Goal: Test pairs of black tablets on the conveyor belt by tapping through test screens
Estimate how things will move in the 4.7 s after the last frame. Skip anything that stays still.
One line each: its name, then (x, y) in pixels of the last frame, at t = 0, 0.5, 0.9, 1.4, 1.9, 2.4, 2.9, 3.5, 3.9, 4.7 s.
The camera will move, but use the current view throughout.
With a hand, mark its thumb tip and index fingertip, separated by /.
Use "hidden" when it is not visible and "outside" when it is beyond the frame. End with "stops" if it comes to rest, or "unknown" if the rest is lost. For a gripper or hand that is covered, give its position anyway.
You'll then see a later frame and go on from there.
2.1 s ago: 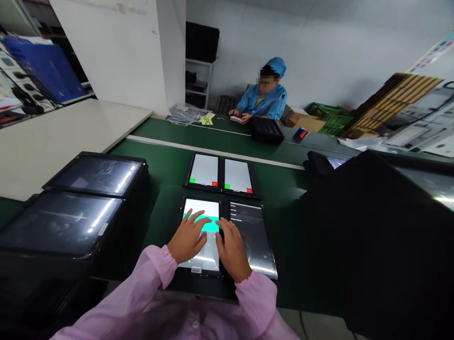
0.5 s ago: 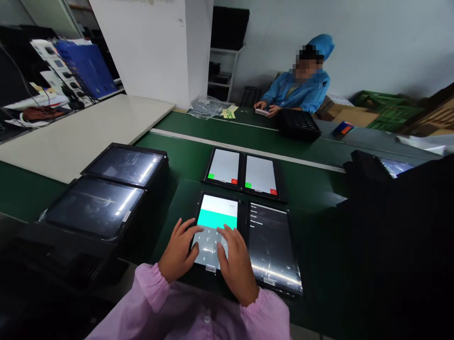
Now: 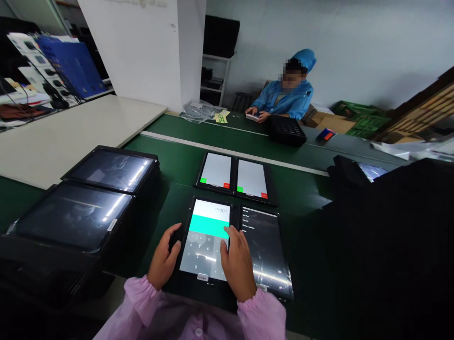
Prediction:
left hand: (178, 240)/(179, 225) (179, 238)/(179, 223) (180, 229)/(179, 216) (193, 208)/(189, 196) (190, 213)/(191, 202) (187, 216)/(190, 205) (191, 205)/(189, 198) (192, 199)/(189, 195) (189, 203)/(188, 195) (191, 207)/(189, 197)
right hand: (222, 241)/(221, 228) (254, 229)/(253, 217) (283, 234)/(283, 225) (284, 237)/(283, 229) (289, 238)/(285, 230) (285, 238)/(284, 232) (282, 233)/(281, 227) (274, 216)/(277, 210) (278, 216)/(277, 211) (276, 226)/(280, 215)

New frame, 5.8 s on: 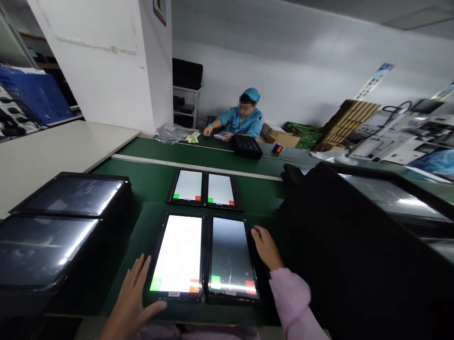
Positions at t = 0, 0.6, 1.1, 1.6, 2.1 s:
black tray holding two tablets: (206, 256) (205, 214) (204, 185) (205, 184) (203, 188)

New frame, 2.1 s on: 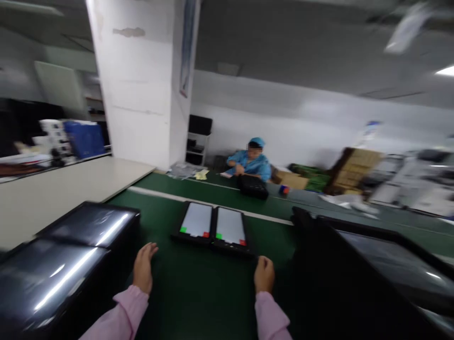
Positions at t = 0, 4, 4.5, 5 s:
black tray holding two tablets: (72, 244) (235, 268) (238, 261) (217, 277)
right hand: (266, 254)/(263, 257) (259, 289)/(269, 281) (250, 286)/(259, 281) (252, 283)/(256, 273)

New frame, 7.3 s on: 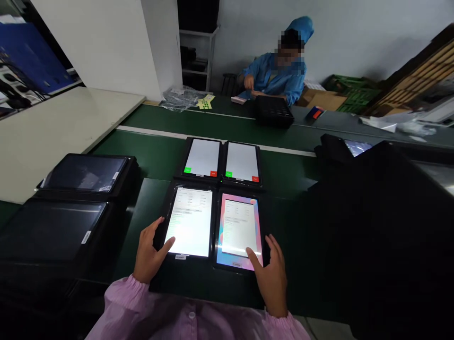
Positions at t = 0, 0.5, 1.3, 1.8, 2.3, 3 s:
left hand: (172, 236)/(162, 218) (170, 235)/(161, 219) (192, 255)/(187, 228) (194, 255)/(195, 233) (184, 241)/(183, 222) (158, 207)/(160, 202)
right hand: (250, 246)/(266, 235) (251, 247)/(265, 235) (241, 258)/(243, 240) (251, 255)/(252, 240) (253, 247)/(255, 232) (284, 226)/(277, 226)

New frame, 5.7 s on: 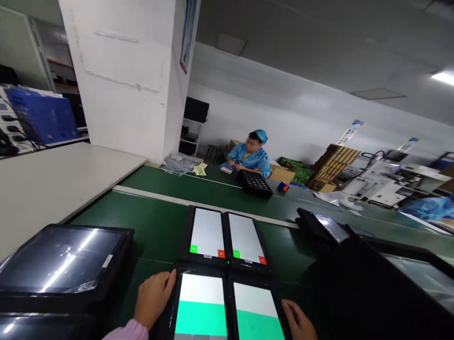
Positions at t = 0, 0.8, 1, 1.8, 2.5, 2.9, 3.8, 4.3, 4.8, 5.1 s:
left hand: (173, 271)/(168, 291) (169, 270)/(158, 288) (172, 271)/(161, 288) outside/(292, 337) outside/(280, 332) outside outside (200, 336)/(198, 300) outside/(175, 312) outside/(234, 339)

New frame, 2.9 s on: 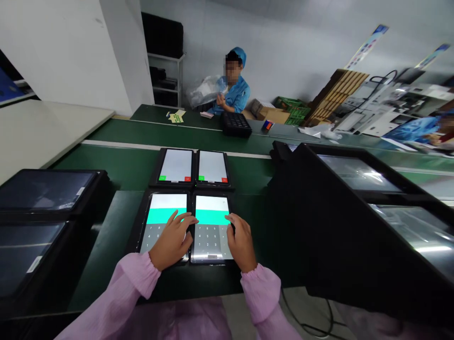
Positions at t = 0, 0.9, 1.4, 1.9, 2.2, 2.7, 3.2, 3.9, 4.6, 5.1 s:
left hand: (186, 233)/(199, 222) (190, 239)/(203, 227) (154, 226)/(153, 209) (144, 232)/(141, 220) (172, 236)/(180, 225) (179, 235)/(190, 223) (173, 238)/(184, 223) (168, 237)/(179, 224) (168, 239)/(179, 224) (177, 237)/(188, 223)
right hand: (231, 225)/(225, 217) (215, 236)/(207, 227) (227, 226)/(222, 217) (233, 226)/(230, 217) (207, 231)/(203, 220) (199, 230)/(194, 221) (201, 231)/(196, 221) (201, 237)/(194, 231) (202, 235)/(195, 227) (200, 228)/(195, 220)

